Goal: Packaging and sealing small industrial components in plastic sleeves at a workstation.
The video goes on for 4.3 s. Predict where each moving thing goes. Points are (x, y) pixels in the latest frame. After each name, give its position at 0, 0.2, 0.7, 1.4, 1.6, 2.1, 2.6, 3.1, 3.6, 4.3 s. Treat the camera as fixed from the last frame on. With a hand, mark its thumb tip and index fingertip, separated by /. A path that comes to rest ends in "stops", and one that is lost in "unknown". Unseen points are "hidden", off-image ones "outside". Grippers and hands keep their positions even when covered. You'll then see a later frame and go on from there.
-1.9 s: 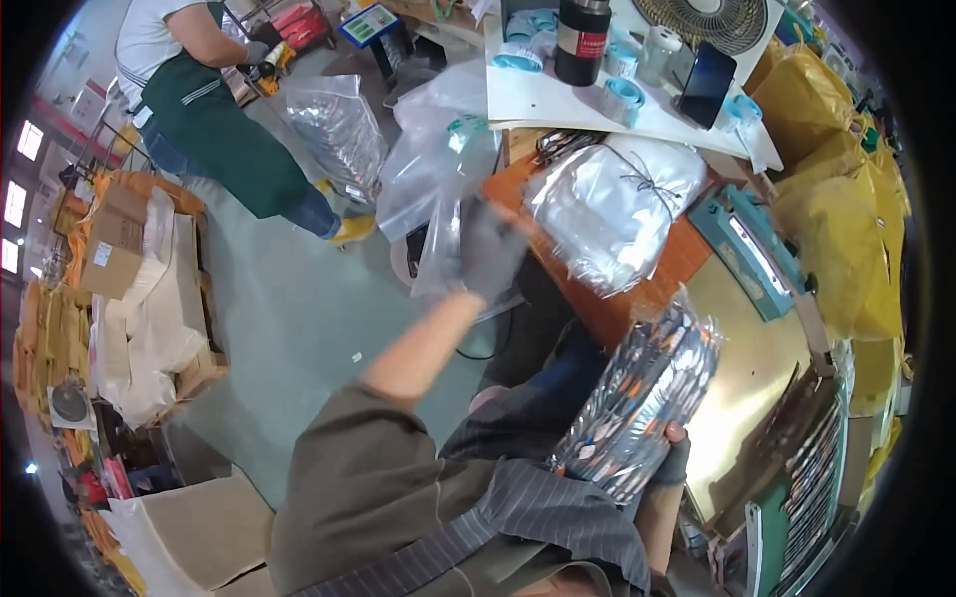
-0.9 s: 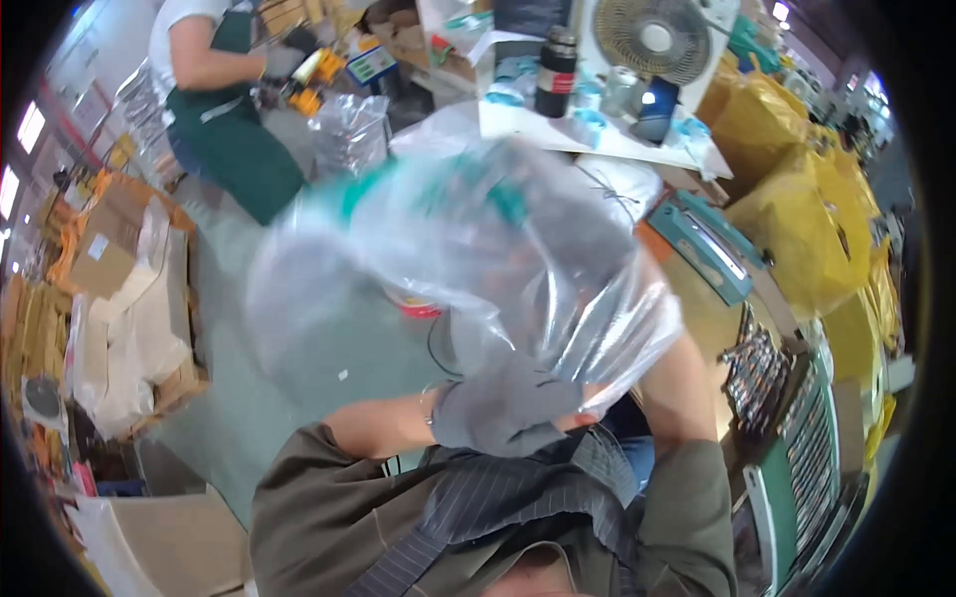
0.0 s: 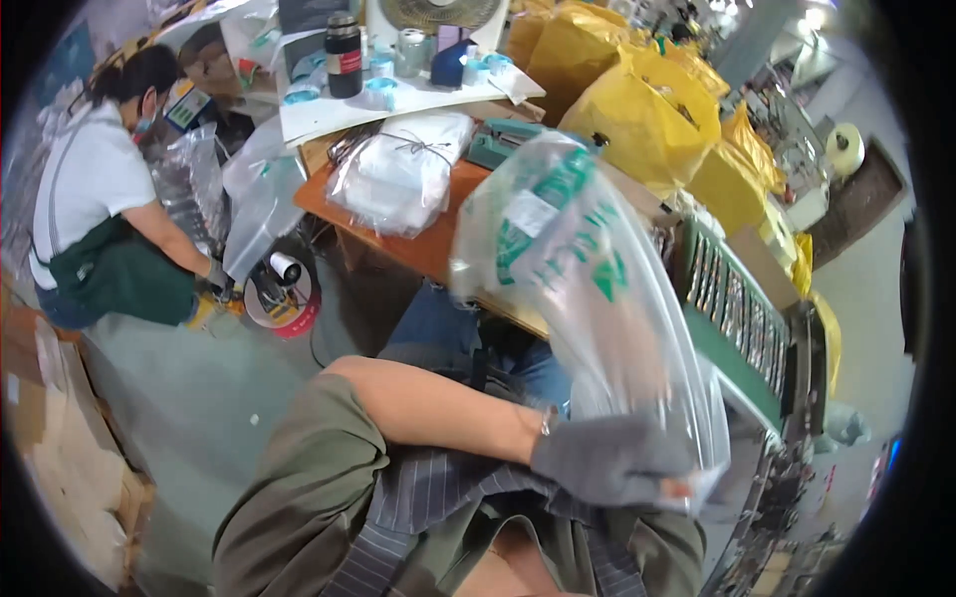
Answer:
sealed packs of patterned sticks: (575, 239) (529, 251) (421, 280) (291, 318) (291, 318) (291, 318) hidden hidden hidden hidden
large clear plastic bag with green print: (590, 284) (497, 285) (321, 317) (290, 333) (280, 323) (266, 287) (339, 249) stops
bundle of patterned wrapped sticks: (724, 306) (724, 306) (724, 306) (724, 306) (724, 306) (724, 306) (640, 209) (676, 245) (660, 240) (563, 215)
left hand: (660, 500)/(658, 491) (679, 593)/(674, 584) (304, 308)/(288, 276) (224, 333)/(222, 340) (247, 283)/(220, 253) (220, 231)/(210, 224) (438, 179)/(445, 161) (609, 234)/(592, 217) (599, 212)/(601, 225) (550, 273)/(559, 240)
right hand: (532, 247)/(530, 208) (479, 261)/(474, 223) (384, 320)/(380, 286) (353, 373)/(332, 342) (346, 351)/(343, 345) (349, 325)/(334, 312) (597, 229)/(629, 209) (643, 232)/(673, 240) (609, 222)/(607, 242) (545, 224)/(573, 201)

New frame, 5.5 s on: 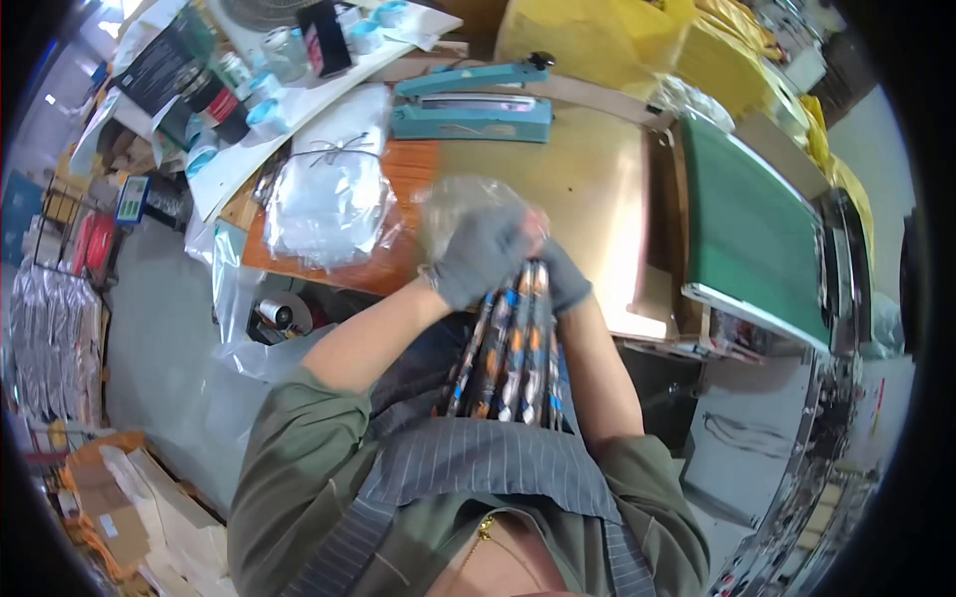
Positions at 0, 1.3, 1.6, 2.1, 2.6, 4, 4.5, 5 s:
bundle of patterned wrapped sticks: (511, 331) (549, 189) (508, 187) (479, 168) (468, 166) (433, 202) stops
clear plastic sleeve: (471, 212) (549, 186) (509, 183) (479, 164) (468, 166) (433, 200) stops
clear plastic sleeve: hidden hidden hidden hidden hidden (333, 215) (491, 239) (527, 227)
left hand: (503, 196)/(501, 215) (520, 135)/(524, 141) (539, 105)/(525, 54) (480, 137)/(475, 142) (465, 148)/(459, 149) (356, 231)/(351, 234) (463, 207)/(465, 213) (498, 218)/(490, 226)
right hand: (531, 236)/(503, 228) (646, 135)/(648, 128) (573, 120)/(583, 148) (498, 33)/(516, 34) (530, 80)/(538, 87) (482, 247)/(502, 212) (519, 202)/(545, 226) (549, 241)/(538, 243)

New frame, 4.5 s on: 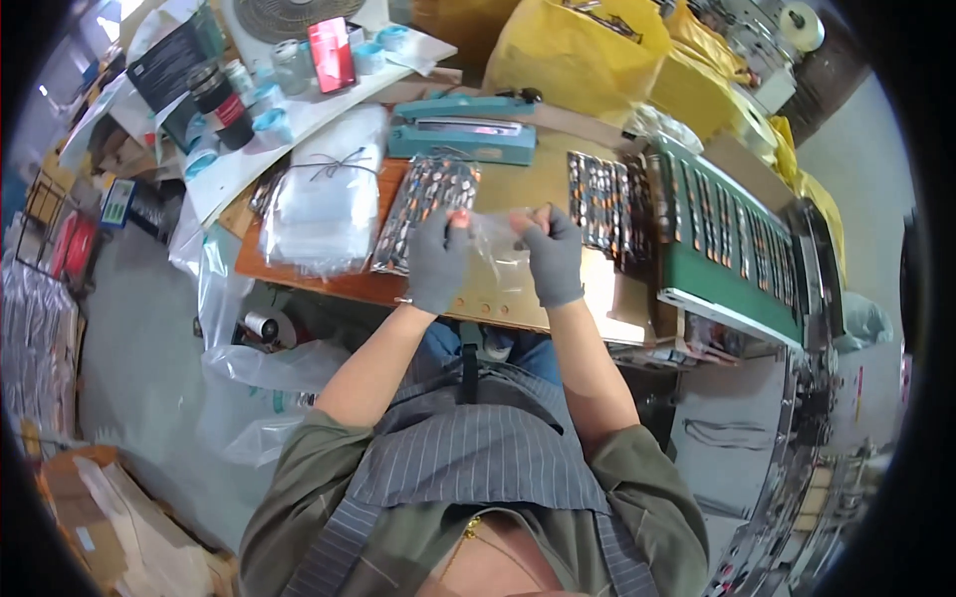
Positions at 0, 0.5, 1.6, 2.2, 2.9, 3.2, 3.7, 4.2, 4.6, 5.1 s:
bundle of patterned wrapped sticks: (608, 206) (608, 206) (579, 204) (571, 212) (578, 213) (557, 198) (540, 258) (518, 328) (514, 334) (532, 245)
clear plastic sleeve: (496, 246) (527, 236) (482, 181) (492, 194) (492, 194) (492, 194) (492, 194) (475, 224) (517, 290) (527, 238)
left hand: (467, 219)/(467, 226) (499, 229)/(490, 238) (536, 201)/(515, 182) (542, 226)/(522, 192) (566, 185)/(556, 203) (564, 199)/(554, 176) (553, 277)/(561, 231) (478, 196)/(491, 194) (490, 315)/(474, 322) (518, 190)/(508, 180)
right hand: (518, 216)/(540, 238) (544, 251)/(532, 254) (590, 198)/(615, 197) (738, 271)/(757, 275) (567, 199)/(594, 199) (568, 190)/(567, 181) (542, 222)/(563, 189) (539, 253)/(510, 238) (543, 310)/(507, 306) (583, 211)/(588, 208)

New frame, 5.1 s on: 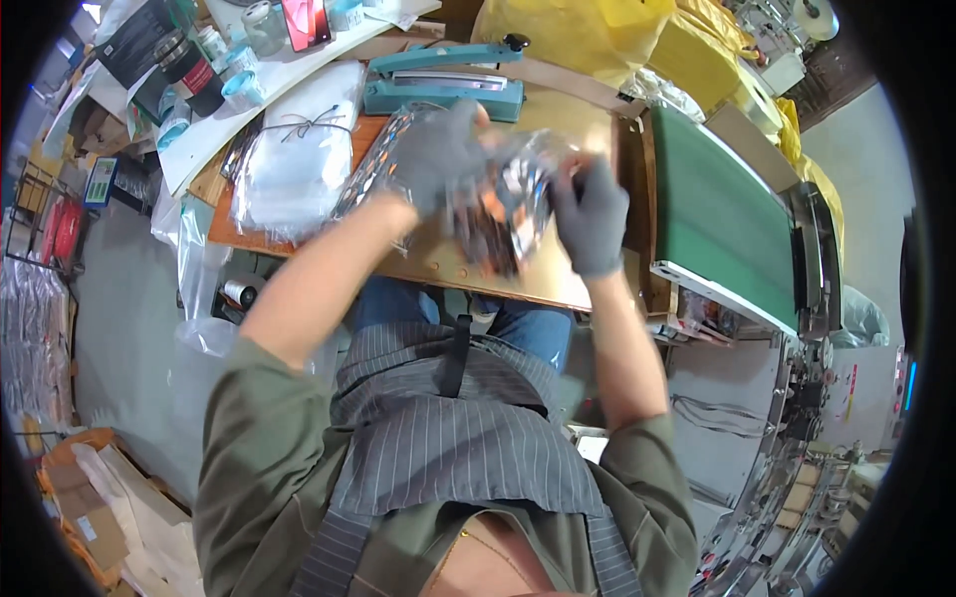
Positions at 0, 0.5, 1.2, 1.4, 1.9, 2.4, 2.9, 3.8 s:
large clear plastic bag with green print: (217, 358) (217, 358) (217, 358) (217, 358) (217, 358) (217, 358) (217, 358) (276, 371)
bundle of patterned wrapped sticks: (382, 167) (382, 167) (382, 167) (382, 167) (382, 167) (382, 167) (399, 230) (280, 380)
clear plastic sleeve: (382, 167) (382, 167) (382, 167) (382, 167) (382, 167) (382, 167) (399, 230) (280, 380)
bundle of patterned wrapped sticks: (505, 204) (556, 154) (494, 164) (451, 176) (441, 159) (434, 160) (408, 214) (280, 372)
clear plastic sleeve: (505, 197) (557, 148) (493, 163) (455, 172) (441, 158) (434, 158) (407, 210) (280, 372)
left hand: (490, 144)/(478, 134) (511, 67)/(506, 67) (549, 52)/(536, 15) (468, 145)/(465, 118) (437, 111)/(435, 118) (379, 151)/(359, 150) (400, 179)/(409, 185) (232, 441)/(232, 434)
right hand: (564, 168)/(569, 164) (633, 125)/(633, 122) (558, 121)/(571, 139) (498, 71)/(517, 78) (505, 49)/(516, 53) (504, 67)/(513, 72) (446, 209)/(424, 205) (286, 360)/(270, 356)

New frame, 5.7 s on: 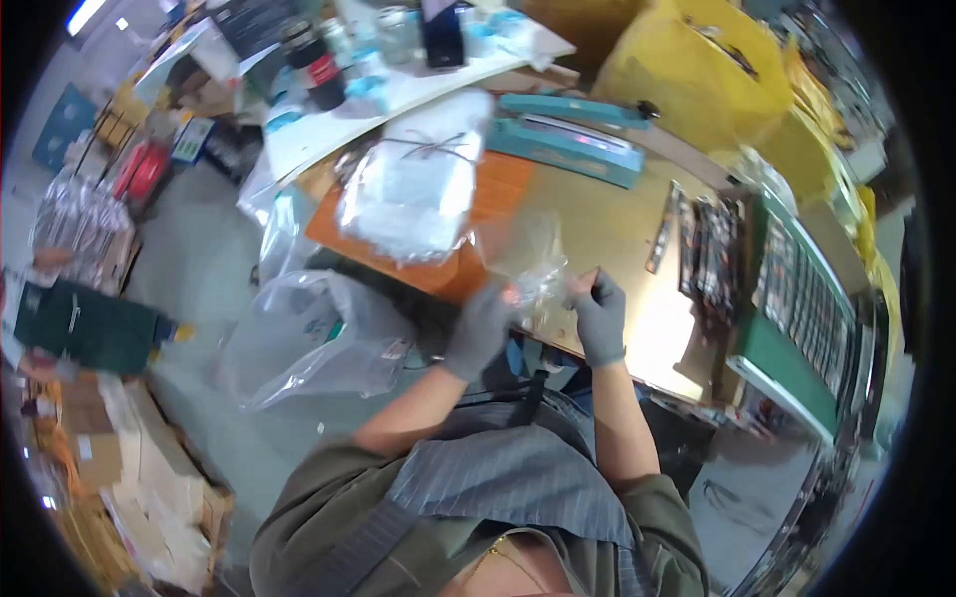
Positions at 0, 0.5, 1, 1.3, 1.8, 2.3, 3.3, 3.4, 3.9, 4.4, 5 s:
bundle of patterned wrapped sticks: (705, 251) (705, 241) (676, 226) (669, 234) (675, 239) (671, 234) (679, 209) (694, 193) (632, 340) (583, 388) (625, 290)
clear plastic sleeve: (526, 266) (517, 211) (583, 195) (583, 195) (583, 195) (583, 195) (616, 188) (617, 143) (615, 181) (608, 244) (621, 279)
left hand: (521, 298)/(530, 296) (562, 235)/(558, 221) (629, 238)/(619, 199) (626, 244)/(616, 202) (632, 249)/(619, 206) (616, 242)/(609, 204) (651, 223)/(645, 195) (645, 247)/(644, 195) (615, 332)/(635, 297) (640, 345)/(640, 324) (598, 211)/(589, 207)
right hand: (565, 289)/(567, 293) (673, 246)/(728, 225) (696, 247)/(705, 249) (724, 394)/(731, 407) (777, 477)/(764, 459) (810, 317)/(818, 342) (651, 217)/(652, 204) (659, 228)/(674, 191) (630, 261)/(663, 215) (642, 273)/(597, 240) (662, 271)/(668, 262)

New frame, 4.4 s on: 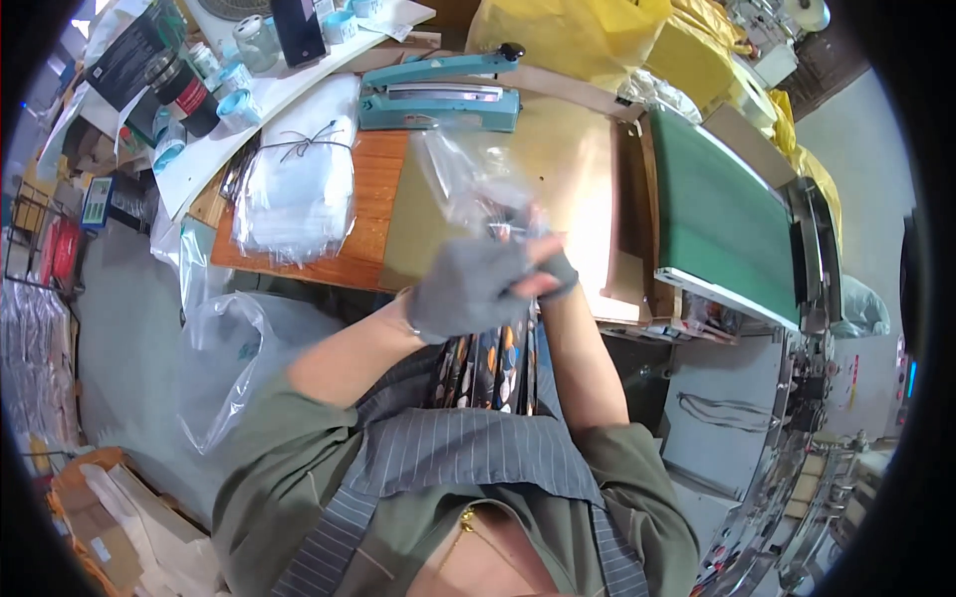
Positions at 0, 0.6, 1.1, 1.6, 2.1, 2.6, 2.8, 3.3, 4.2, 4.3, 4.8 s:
teal heat sealer: (439, 97) (439, 97) (439, 97) (439, 97) (425, 84) (424, 104) (429, 103) (435, 95) stops
bundle of patterned wrapped sticks: (490, 336) (505, 224) (547, 163) (530, 116) (437, 145) (434, 148) (437, 155) (388, 183) stops
clear plastic sleeve: (471, 182) (504, 215) (547, 157) (529, 113) (437, 144) (434, 149) (437, 154) (387, 182) stops
clear plastic sleeve: hidden hidden hidden hidden hidden hidden hidden (303, 181) (447, 254) (440, 222) (393, 171)
left hand: (544, 278)/(541, 257) (474, 156)/(465, 154) (501, 86)/(503, 85) (531, 96)/(492, 11) (438, 130)/(436, 129) (423, 155)/(424, 158) (423, 155)/(425, 164) (300, 182)/(288, 179) (410, 244)/(440, 236) (410, 232)/(417, 194) (460, 179)/(434, 158)
right hand: (534, 206)/(484, 186) (557, 200)/(561, 189) (630, 121)/(633, 117) (575, 86)/(584, 111) (461, 18)/(478, 14) (498, 71)/(506, 79) (496, 72)/(509, 78) (536, 296)/(554, 265) (472, 237)/(467, 233) (490, 231)/(494, 205) (513, 268)/(543, 241)

